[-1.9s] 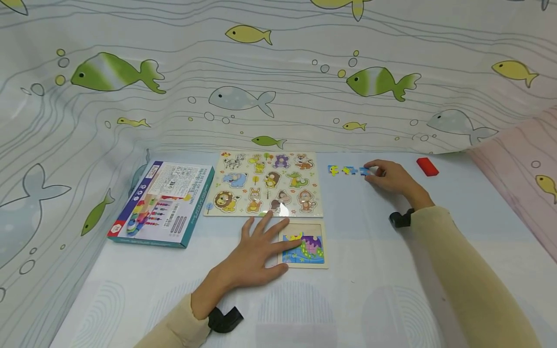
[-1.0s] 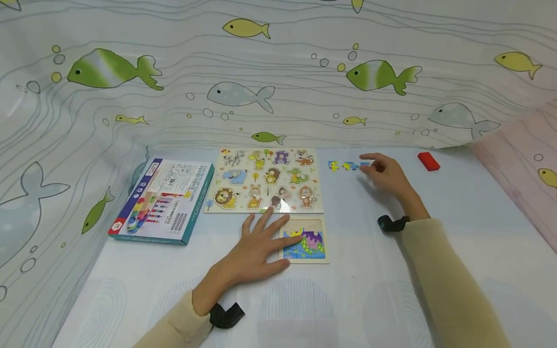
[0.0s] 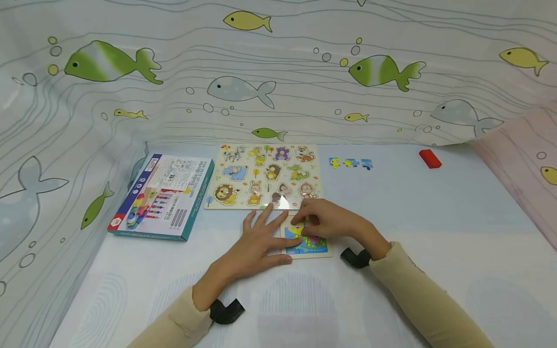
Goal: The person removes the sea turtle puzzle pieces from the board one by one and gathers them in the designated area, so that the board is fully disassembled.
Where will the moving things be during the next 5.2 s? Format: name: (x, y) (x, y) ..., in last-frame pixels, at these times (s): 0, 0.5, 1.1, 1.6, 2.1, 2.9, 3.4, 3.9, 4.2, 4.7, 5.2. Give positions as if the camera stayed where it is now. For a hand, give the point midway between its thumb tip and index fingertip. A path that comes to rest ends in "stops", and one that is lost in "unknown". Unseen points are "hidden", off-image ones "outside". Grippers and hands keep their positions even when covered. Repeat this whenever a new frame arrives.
blue and yellow puzzle edge piece: (292, 233) (292, 233) (292, 233) (293, 232) (294, 231) (295, 229) (296, 227) (305, 210) (311, 205) (333, 190) (339, 188)
right hand: (292, 231) (294, 233) (293, 233) (294, 233) (293, 232) (291, 228) (293, 223) (304, 209) (309, 203) (332, 188) (337, 186)

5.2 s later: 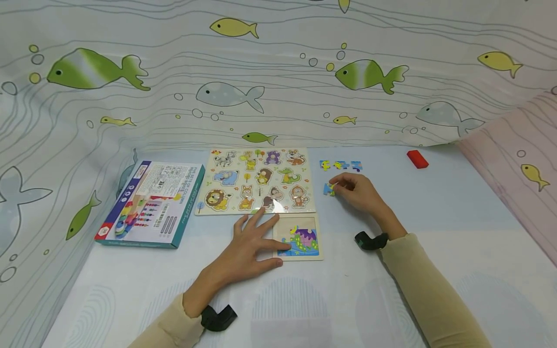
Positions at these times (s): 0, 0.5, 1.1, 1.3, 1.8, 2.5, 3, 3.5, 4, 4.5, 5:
blue and yellow puzzle edge piece: (329, 189) (331, 188) (328, 180) stops
right hand: (327, 188) (326, 190) (324, 182) (325, 182) (325, 181) (326, 177) (313, 193) (294, 235) stops

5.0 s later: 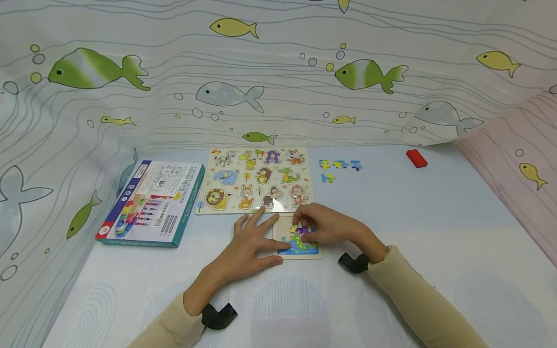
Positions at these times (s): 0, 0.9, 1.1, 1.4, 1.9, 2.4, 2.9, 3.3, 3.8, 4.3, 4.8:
yellow, green and purple puzzle piece: (298, 234) (297, 233) (298, 234) (298, 233) (297, 232) (294, 232) (299, 219) (327, 198) (340, 193) (339, 193) (342, 185)
right hand: (293, 235) (294, 232) (294, 232) (294, 231) (292, 230) (289, 230) (296, 213) (323, 193) (337, 188) (335, 195) (339, 188)

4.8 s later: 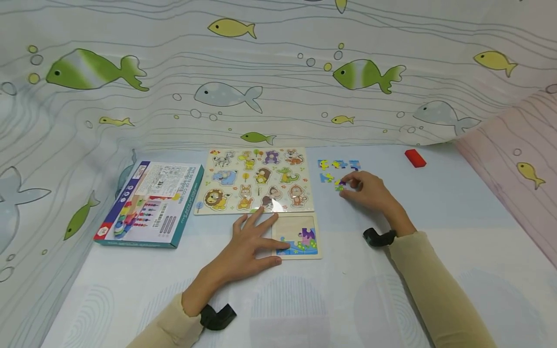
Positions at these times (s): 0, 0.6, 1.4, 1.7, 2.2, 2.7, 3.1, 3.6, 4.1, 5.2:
purple and pink puzzle edge piece: (308, 234) (308, 234) (308, 234) (308, 234) (307, 234) (307, 233) (307, 233) (312, 217) (333, 190) (359, 178)
right hand: (338, 188) (340, 180) (318, 202) (304, 228) (302, 239) (301, 239) (301, 238) (305, 221) (327, 194) (354, 182)

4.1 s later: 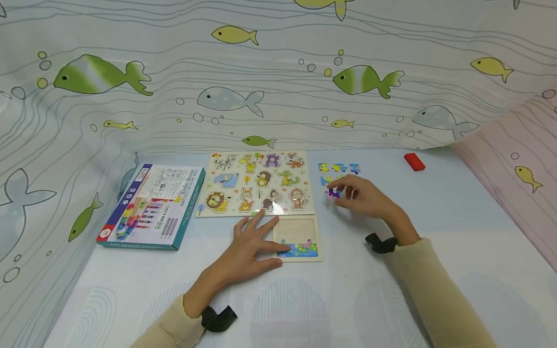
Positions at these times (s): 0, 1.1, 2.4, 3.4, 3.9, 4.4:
purple and pink puzzle edge piece: (333, 192) (359, 181) stops
right hand: (327, 197) (354, 184) (353, 182) (332, 187) (298, 221) (283, 245)

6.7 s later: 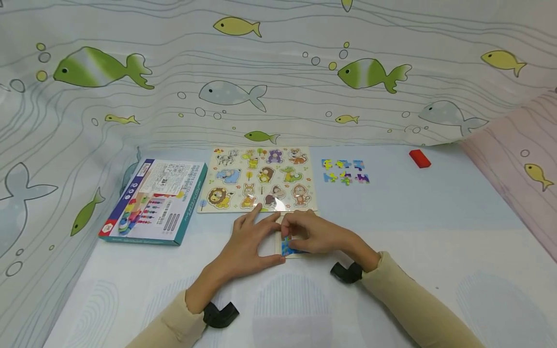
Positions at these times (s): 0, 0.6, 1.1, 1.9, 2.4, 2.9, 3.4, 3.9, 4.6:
blue puzzle corner piece: (288, 246) (310, 213) (329, 200) (333, 196) stops
right hand: (281, 243) (304, 207) (325, 195) (325, 198) (325, 196) (324, 194) (306, 217) (296, 244) (295, 245)

